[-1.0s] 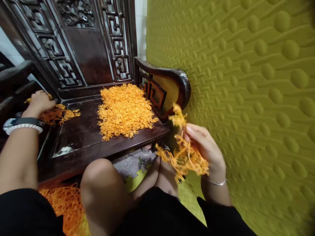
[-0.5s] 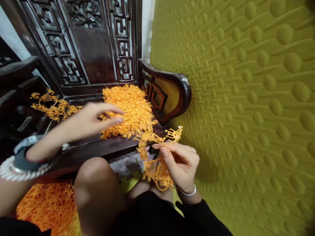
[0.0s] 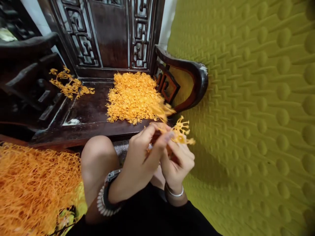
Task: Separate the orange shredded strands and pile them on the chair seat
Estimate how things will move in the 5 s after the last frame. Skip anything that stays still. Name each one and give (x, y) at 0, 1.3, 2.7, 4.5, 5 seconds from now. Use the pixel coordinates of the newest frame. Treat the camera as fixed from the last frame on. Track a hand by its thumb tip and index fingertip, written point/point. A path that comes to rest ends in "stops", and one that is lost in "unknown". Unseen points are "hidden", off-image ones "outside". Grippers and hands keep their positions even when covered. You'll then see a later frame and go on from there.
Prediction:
tangled bunch of orange strands: (172, 131) (122, 143) (124, 160) (126, 170) (128, 166)
left hand: (166, 133)/(170, 136) (118, 121)/(120, 141) (115, 130)/(121, 148) (115, 159)/(116, 181) (117, 138)/(117, 162)

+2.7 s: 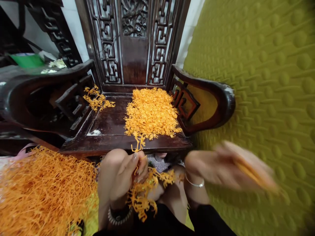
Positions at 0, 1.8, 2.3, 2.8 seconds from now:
tangled bunch of orange strands: (145, 186) (146, 199) (148, 193) (148, 188)
left hand: (137, 151)/(141, 170) (136, 185)/(135, 209) (138, 159)/(136, 185) (133, 158)/(136, 184)

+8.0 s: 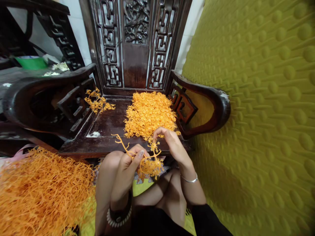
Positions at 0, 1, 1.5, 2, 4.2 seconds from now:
tangled bunch of orange strands: (149, 164) (146, 164) (145, 165) (144, 158) (148, 177)

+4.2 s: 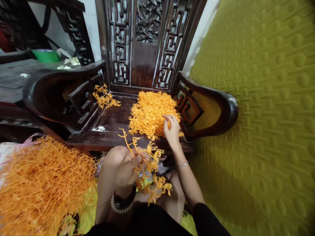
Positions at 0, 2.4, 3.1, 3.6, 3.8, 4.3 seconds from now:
tangled bunch of orange strands: (152, 172) (138, 164) (137, 163) (141, 165) (143, 162) (148, 186)
left hand: (143, 152)/(139, 162) (125, 150)/(131, 156) (123, 151)/(130, 158) (123, 140)/(131, 137) (127, 138)/(135, 130) (127, 137)/(137, 121)
right hand: (165, 120)/(160, 117) (176, 120)/(179, 112) unknown

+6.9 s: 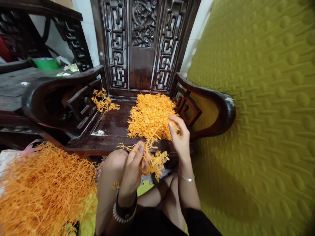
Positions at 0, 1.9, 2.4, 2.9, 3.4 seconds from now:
tangled bunch of orange strands: (153, 159) (161, 174) (163, 164) (189, 184) (151, 184)
left hand: (145, 145)/(148, 144) (151, 153)/(159, 162) (158, 154)/(158, 167) (168, 175)/(169, 188) (141, 159)/(141, 174)
right hand: (170, 122)/(167, 120) (174, 120)/(172, 118) (168, 157)/(165, 162) (214, 183)/(208, 199) unknown

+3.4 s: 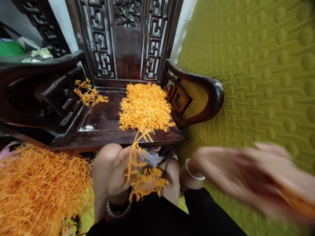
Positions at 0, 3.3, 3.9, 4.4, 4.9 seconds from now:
tangled bunch of orange strands: (145, 174) hidden (114, 141) (115, 139) (109, 137)

